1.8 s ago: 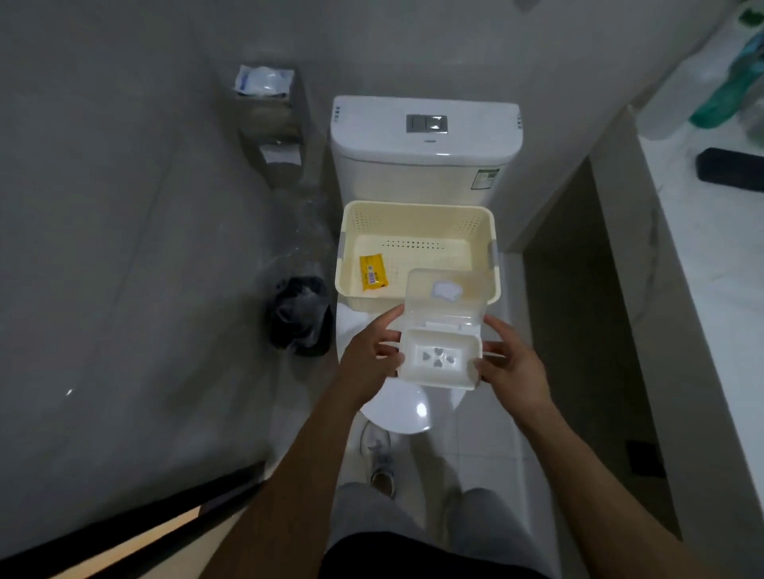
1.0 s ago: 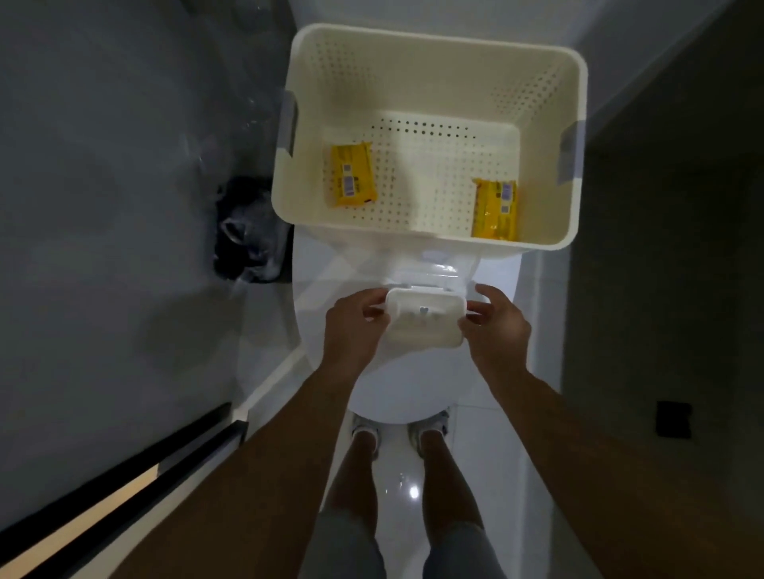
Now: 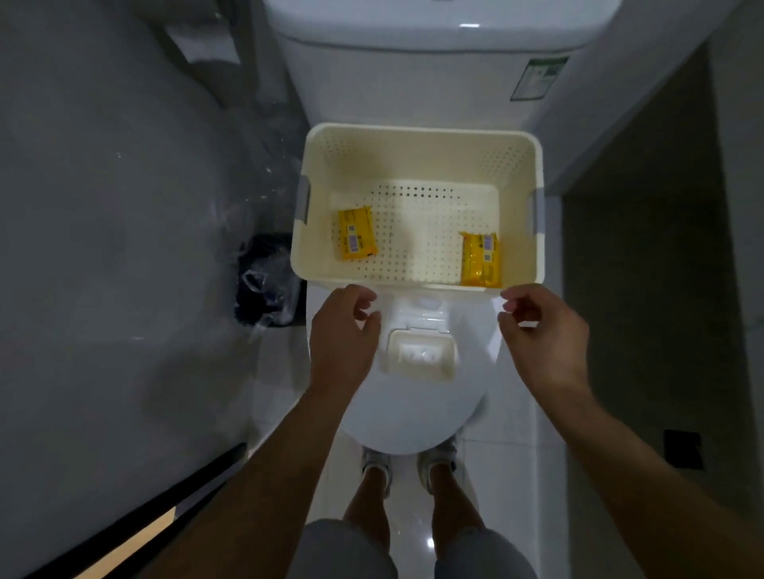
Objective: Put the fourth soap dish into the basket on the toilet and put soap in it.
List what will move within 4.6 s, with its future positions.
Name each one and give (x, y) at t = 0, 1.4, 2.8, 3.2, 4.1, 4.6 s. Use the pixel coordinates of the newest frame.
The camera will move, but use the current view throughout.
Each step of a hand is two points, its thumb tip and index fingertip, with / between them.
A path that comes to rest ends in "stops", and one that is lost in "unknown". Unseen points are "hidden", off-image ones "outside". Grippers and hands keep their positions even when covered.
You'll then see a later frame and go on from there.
yellow wrapped soap bar: (357, 233) (363, 222) (427, 325) (425, 350) (424, 354) (424, 357)
left hand: (374, 312)/(374, 297) (376, 258)/(355, 212) (398, 319)/(395, 306) (403, 346)/(396, 339) (395, 337)/(386, 332) (381, 343)/(389, 326)
right hand: (501, 314)/(504, 298) (381, 235)/(378, 222) (446, 328)/(460, 323) (443, 355)/(450, 344) (457, 351)/(453, 338) (478, 347)/(464, 336)

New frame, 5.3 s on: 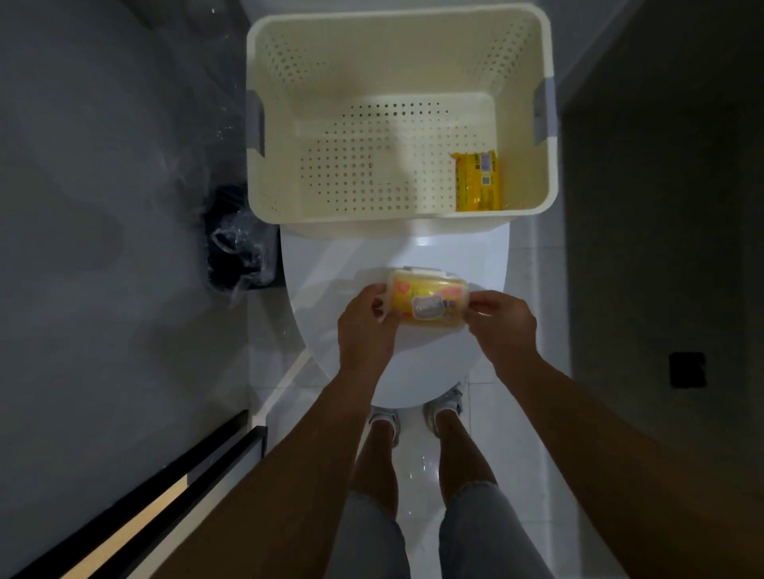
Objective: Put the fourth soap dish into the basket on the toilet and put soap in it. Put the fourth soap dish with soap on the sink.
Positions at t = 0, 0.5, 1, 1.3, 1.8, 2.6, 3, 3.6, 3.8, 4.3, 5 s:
cream soap dish with clear lid: (427, 298) (544, 196) hidden hidden hidden hidden hidden outside outside outside outside
yellow wrapped soap bar: (427, 298) (558, 189) hidden hidden hidden hidden hidden outside outside outside outside
left hand: (398, 308)/(387, 288) (499, 189)/(480, 150) unknown
right hand: (457, 311)/(458, 306) (612, 233)/(639, 196) unknown

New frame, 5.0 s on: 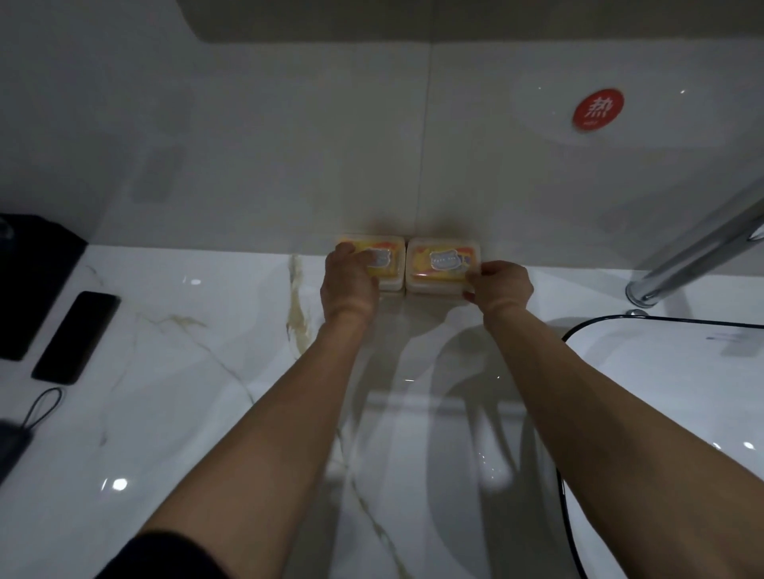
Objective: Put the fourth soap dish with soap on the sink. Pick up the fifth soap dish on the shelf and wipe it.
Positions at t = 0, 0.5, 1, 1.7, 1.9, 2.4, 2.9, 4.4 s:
left hand: (372, 273)/(367, 251) (394, 265)/(380, 232) (552, 298)/(506, 204) unknown
right hand: (470, 279)/(469, 279) (485, 259)/(502, 239) (691, 337)/outside unknown

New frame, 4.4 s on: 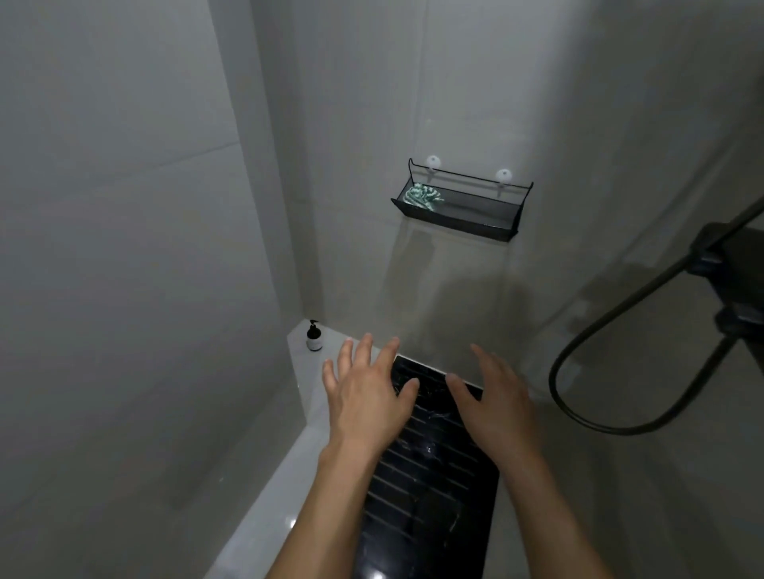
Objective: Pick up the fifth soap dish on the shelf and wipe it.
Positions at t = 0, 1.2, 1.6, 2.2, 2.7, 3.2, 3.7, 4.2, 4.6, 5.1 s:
white soap dish with clear lid: hidden hidden (428, 222) (428, 222) (443, 221) (462, 197) (472, 184) (459, 183) (461, 183) (471, 178)
green and white striped cloth: (421, 197) (421, 197) (421, 197) (422, 195) (430, 194) (454, 161) (465, 156) (455, 148) (454, 152) (441, 146)
left hand: (414, 372)/(393, 330) (434, 199)/(427, 183) (424, 197)/(419, 175) (414, 188)/(414, 186) (424, 191)/(422, 189) (444, 166)/(453, 155) (455, 164)/(463, 161) (450, 148)/(458, 143) (466, 143)/(473, 145) (449, 136)/(447, 138)
right hand: (450, 373)/(475, 343) (450, 196)/(464, 189) (448, 195)/(451, 195) (441, 210)/(438, 213) (445, 206)/(447, 212) (466, 185)/(467, 184) (476, 169)/(479, 171) (464, 170)/(465, 167) (467, 168)/(467, 165) (477, 166)/(478, 167)

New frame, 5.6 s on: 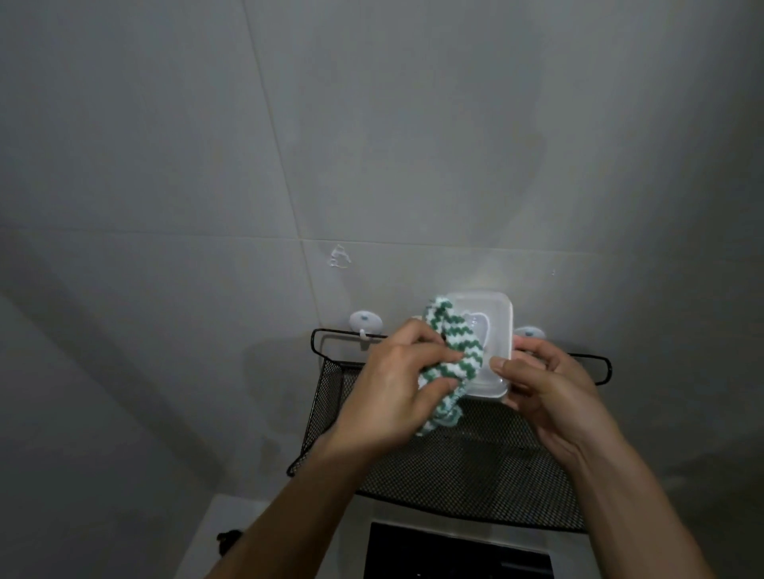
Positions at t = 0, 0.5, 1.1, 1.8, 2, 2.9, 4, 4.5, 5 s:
white soap dish with clear lid: (479, 344) (484, 332) (470, 332) (464, 384) (464, 378) (474, 352) (469, 351) (464, 349) (481, 328)
green and white striped cloth: (450, 356) (445, 360) (420, 380) (369, 356) (367, 349) (417, 363) (418, 375) (406, 347) (460, 401)
left hand: (454, 377)/(459, 353) (457, 358)/(454, 340) (420, 355)/(407, 345) (365, 331)/(354, 327) (371, 323)/(356, 316) (433, 344)/(418, 321) (426, 351)/(410, 341) (426, 320)/(410, 314) (478, 373)/(461, 370)
right hand: (488, 368)/(496, 341) (490, 357)/(505, 336) (464, 375)/(505, 316) (503, 388)/(488, 377) (499, 381)/(488, 370) (502, 362)/(499, 350) (492, 365)/(507, 356) (491, 366)/(487, 357) (504, 351)/(503, 343)

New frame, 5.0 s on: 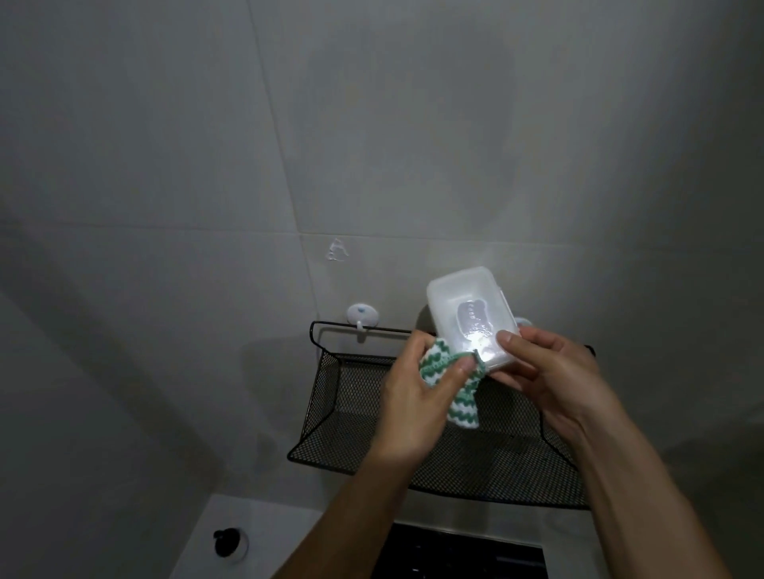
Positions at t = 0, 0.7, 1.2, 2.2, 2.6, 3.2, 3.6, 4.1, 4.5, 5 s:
white soap dish with clear lid: (473, 319) (472, 317) (469, 328) (476, 360) (476, 359) (457, 366) (475, 371) (492, 367) (497, 361) (473, 351)
green and white striped cloth: (452, 377) (450, 381) (422, 384) (410, 433) (410, 423) (410, 423) (410, 423) (408, 423) (422, 356) (453, 321)
left hand: (470, 356)/(454, 355) (474, 371)/(443, 356) (448, 388)/(421, 355) (411, 438)/(416, 420) (434, 392)/(424, 326) (445, 369)/(441, 353) (438, 358)/(446, 362) (389, 426)/(412, 403) (398, 361)/(411, 338) (432, 332)/(433, 305)
right hand: (495, 338)/(494, 331) (493, 336)/(493, 334) (501, 354)/(491, 341) (509, 378)/(500, 360) (510, 362)/(501, 355) (489, 382)/(488, 356) (491, 388)/(489, 366) (509, 384)/(507, 365) (514, 379)/(513, 354) (486, 369)/(487, 338)

